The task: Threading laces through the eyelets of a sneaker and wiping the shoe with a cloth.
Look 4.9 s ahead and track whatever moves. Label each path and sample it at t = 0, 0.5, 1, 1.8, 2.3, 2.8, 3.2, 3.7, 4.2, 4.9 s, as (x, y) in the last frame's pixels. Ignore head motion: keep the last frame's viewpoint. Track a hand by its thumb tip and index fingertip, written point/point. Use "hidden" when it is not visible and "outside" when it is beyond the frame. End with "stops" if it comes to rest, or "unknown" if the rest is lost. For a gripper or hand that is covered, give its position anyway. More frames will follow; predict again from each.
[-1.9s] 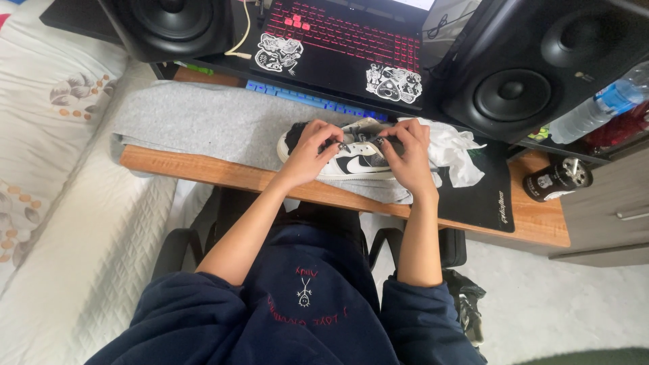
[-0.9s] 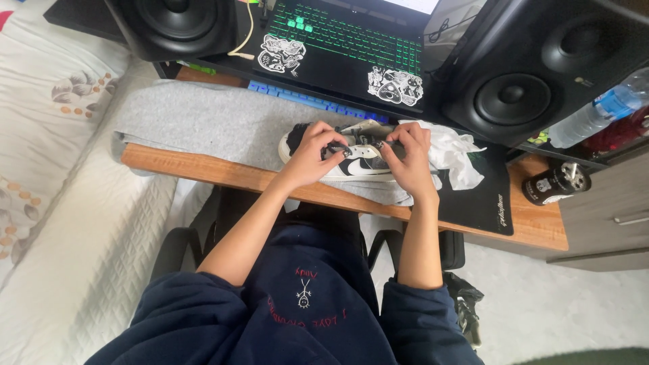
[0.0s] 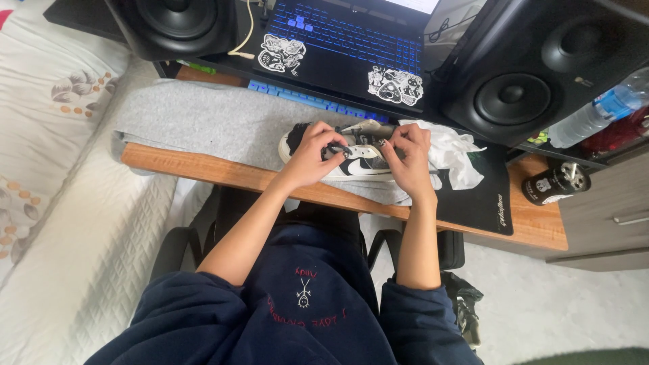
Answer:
dark grey shoelace: (345, 149) (345, 149) (344, 149) (346, 150) (389, 146) (402, 175) (422, 172) (442, 196) (396, 209) (389, 167)
left hand: (343, 156)/(343, 147) (343, 156)/(344, 147) (343, 157)/(343, 148) (343, 157)/(343, 147) (341, 157)/(342, 148) (341, 157)/(341, 148) (340, 155)/(343, 150) (339, 155)/(342, 148) (340, 157)/(342, 149) (351, 129)/(351, 113)
right hand: (381, 142)/(386, 155) (380, 143)/(387, 157) (381, 143)/(386, 156) (384, 153)/(393, 150) (443, 133)/(450, 137) (441, 149)/(426, 158) (519, 175)/(501, 184) (593, 238)/(556, 219) (506, 208)/(472, 232) (401, 130)/(402, 120)

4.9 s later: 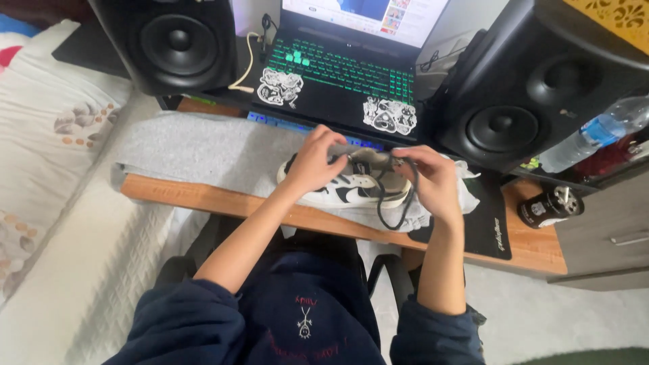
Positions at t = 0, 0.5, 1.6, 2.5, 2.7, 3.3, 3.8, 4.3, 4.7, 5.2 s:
dark grey shoelace: (382, 198) (376, 170) (369, 175) (362, 175) stops
left hand: (345, 160)/(344, 144) (354, 154)/(352, 149) (357, 155)/(355, 148) (358, 161)/(354, 151) (362, 158)/(351, 151) stops
right hand: (393, 164)/(394, 154) (369, 129)/(366, 123) (366, 137)/(362, 132) (362, 142)/(357, 134) stops

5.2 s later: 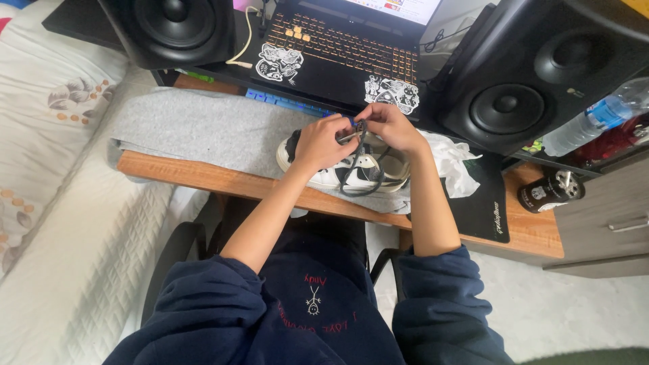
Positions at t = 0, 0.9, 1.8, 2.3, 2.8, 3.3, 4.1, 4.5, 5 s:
dark grey shoelace: (358, 157) (358, 157) (357, 158) (356, 158) (352, 159) (351, 158) (337, 155) (335, 154) (351, 137)
left hand: (361, 140)/(348, 139) (359, 142)/(349, 139) (357, 145)/(349, 140) (355, 147)/(348, 139) (356, 146)/(348, 133) (357, 148)/(353, 126) (348, 121)/(350, 125) (347, 119)/(348, 128) (340, 118)/(347, 132)
right hand: (361, 124)/(354, 120) (361, 126)/(352, 120) (361, 127)/(353, 122) (363, 130)/(352, 127) (358, 128)/(356, 125) (358, 128)/(354, 131) (359, 144)/(368, 146) (359, 143)/(365, 147) (413, 125)/(406, 138)

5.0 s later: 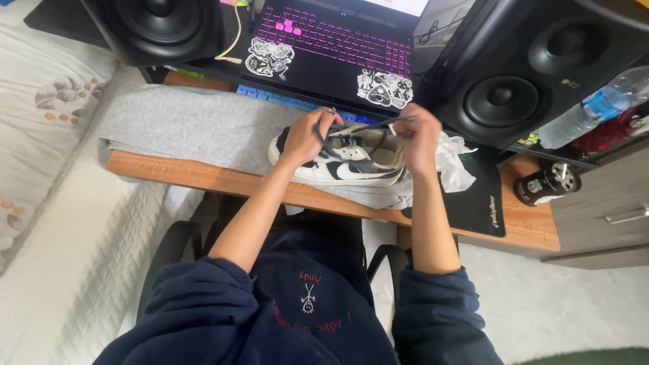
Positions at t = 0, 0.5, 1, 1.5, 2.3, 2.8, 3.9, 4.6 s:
dark grey shoelace: (345, 133) (336, 143) (339, 142) (367, 129) (338, 139) (356, 132) (351, 136) (347, 139)
left hand: (333, 113)/(340, 128) (332, 110)/(340, 125) (333, 111)/(341, 124) (331, 111)/(339, 124) (337, 116)/(338, 123) (338, 131)/(342, 124) (343, 139)/(338, 131) (334, 134)/(335, 131)
right hand: (407, 120)/(400, 133) (379, 122)/(385, 106) (366, 139)/(370, 136) (445, 122)/(444, 121) (369, 135)/(372, 136) (404, 130)/(399, 131) (370, 138)/(368, 125) (373, 141)/(374, 139)

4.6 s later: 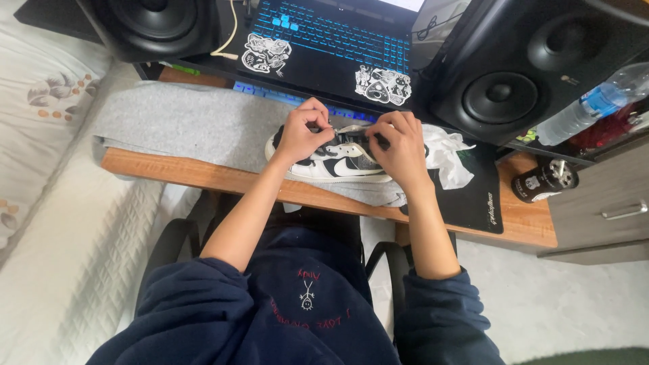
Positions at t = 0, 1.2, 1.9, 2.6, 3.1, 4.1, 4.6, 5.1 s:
dark grey shoelace: (345, 136) (385, 150) (353, 189) (334, 190) (339, 207) (341, 211) (342, 208) (342, 205)
left hand: (332, 131)/(333, 127) (339, 129)/(342, 122) (341, 161)/(343, 154) (307, 178)/(307, 191) (334, 155)/(347, 146) (344, 158)/(348, 152) stops
right hand: (372, 138)/(372, 136) (446, 176)/(430, 182) (402, 196)/(385, 200) (383, 171)/(375, 178) (353, 165)/(355, 164) (348, 172)/(348, 174) (343, 169)/(346, 169) (346, 164)/(347, 165)

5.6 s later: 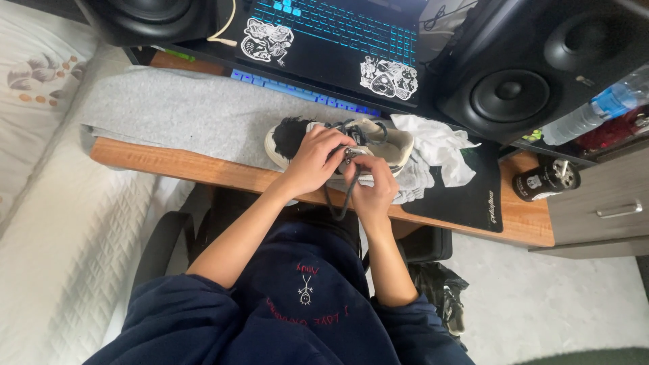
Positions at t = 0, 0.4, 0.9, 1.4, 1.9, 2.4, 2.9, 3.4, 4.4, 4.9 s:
black and white sneaker: (345, 148) (344, 148) (345, 148) (343, 150) (342, 151) (337, 148) (335, 149) (336, 148) (320, 154) (316, 165)
dark grey shoelace: (346, 203) (345, 202) (348, 198) (355, 188) (353, 188) (323, 106) (290, 105) (332, 136) (319, 141) (322, 146)
left hand: (344, 150)/(353, 147) (344, 151)/(354, 147) (345, 151)/(355, 148) (359, 141)/(350, 153) (358, 142)/(352, 147) (252, 4)/(263, 6) outside (315, 129)/(314, 125) (290, 141)/(293, 133) (317, 162)/(323, 155)
right hand: (352, 159)/(354, 161) (353, 158)/(355, 158) (358, 156)/(363, 153) (354, 156)/(363, 148) (350, 159)/(360, 151) (352, 169)/(356, 152) (344, 168)/(352, 149) (353, 156)/(351, 158) (349, 154)/(352, 149) (342, 174)/(336, 142)

